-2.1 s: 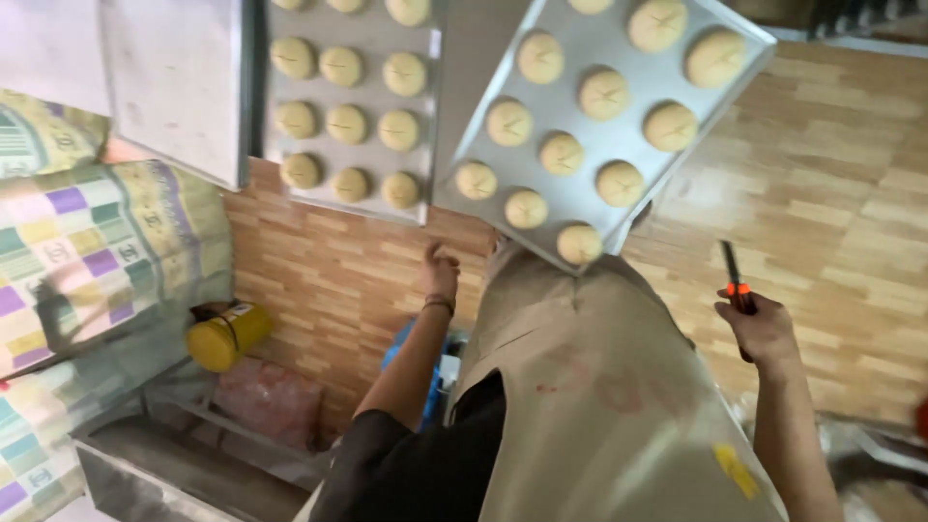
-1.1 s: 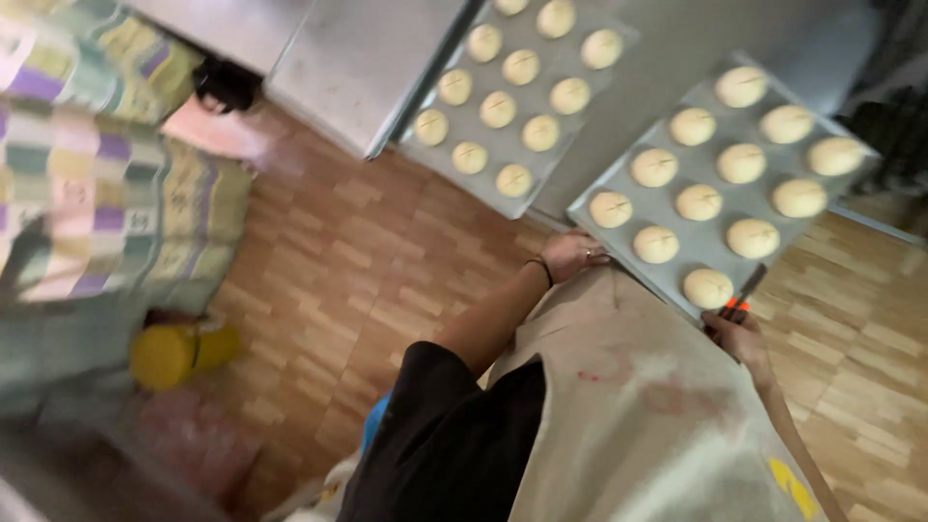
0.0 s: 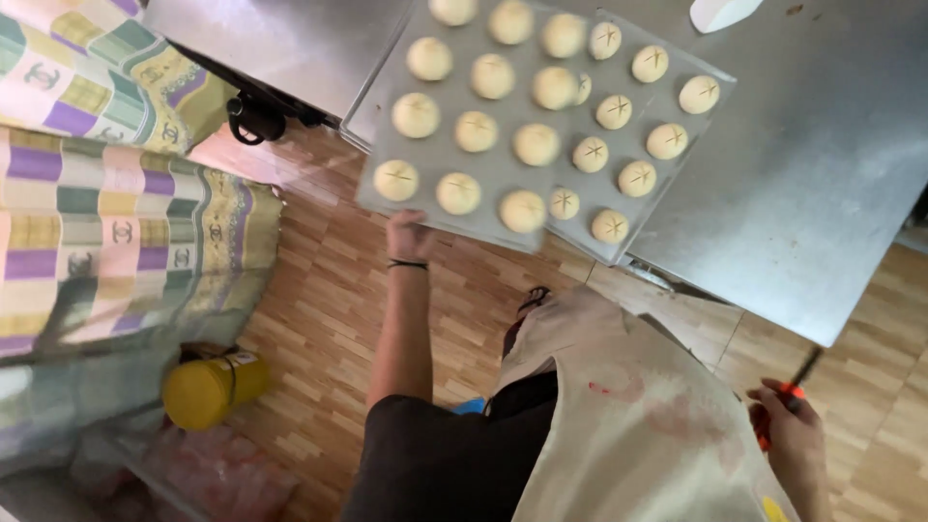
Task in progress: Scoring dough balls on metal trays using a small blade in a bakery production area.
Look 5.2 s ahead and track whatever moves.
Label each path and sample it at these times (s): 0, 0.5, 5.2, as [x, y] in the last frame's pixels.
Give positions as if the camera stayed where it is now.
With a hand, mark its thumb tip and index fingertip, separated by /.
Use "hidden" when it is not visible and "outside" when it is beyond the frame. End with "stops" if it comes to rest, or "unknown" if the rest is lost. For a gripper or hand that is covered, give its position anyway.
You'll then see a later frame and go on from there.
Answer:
orange and black utility knife: [784, 396] [767, 398] outside
metal tray of scored dough balls: [481, 110] [433, 100] hidden
left hand: [425, 215]/[421, 206] [388, 195]/[377, 191] outside
right hand: [762, 392]/[762, 383] [742, 391]/[746, 385] outside

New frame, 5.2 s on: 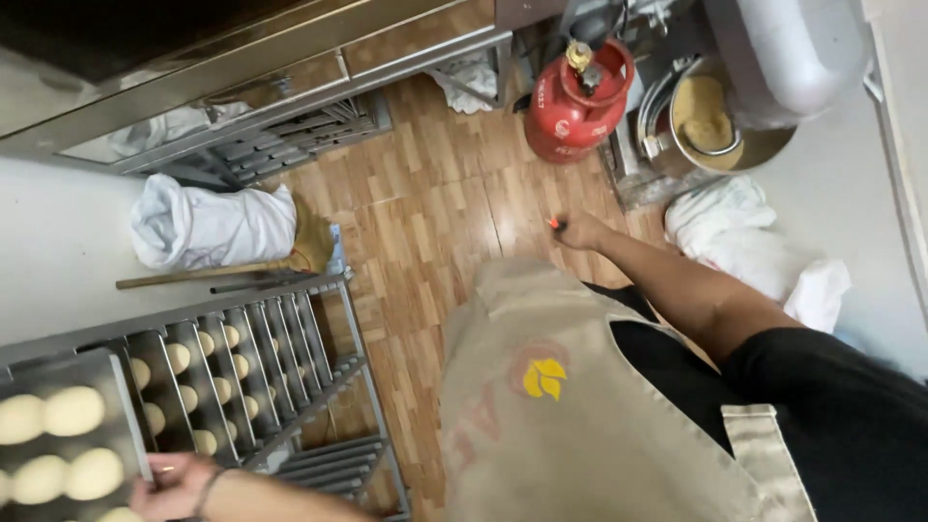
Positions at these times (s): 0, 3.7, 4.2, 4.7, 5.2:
orange and black utility knife: [554, 223] [530, 461] outside outside outside
metal tray of unscored oval dough balls: [58, 449] outside outside outside outside
left hand: [130, 486]/[126, 484] outside outside outside outside
right hand: [558, 230]/[557, 236] [500, 473]/[455, 473] outside outside outside

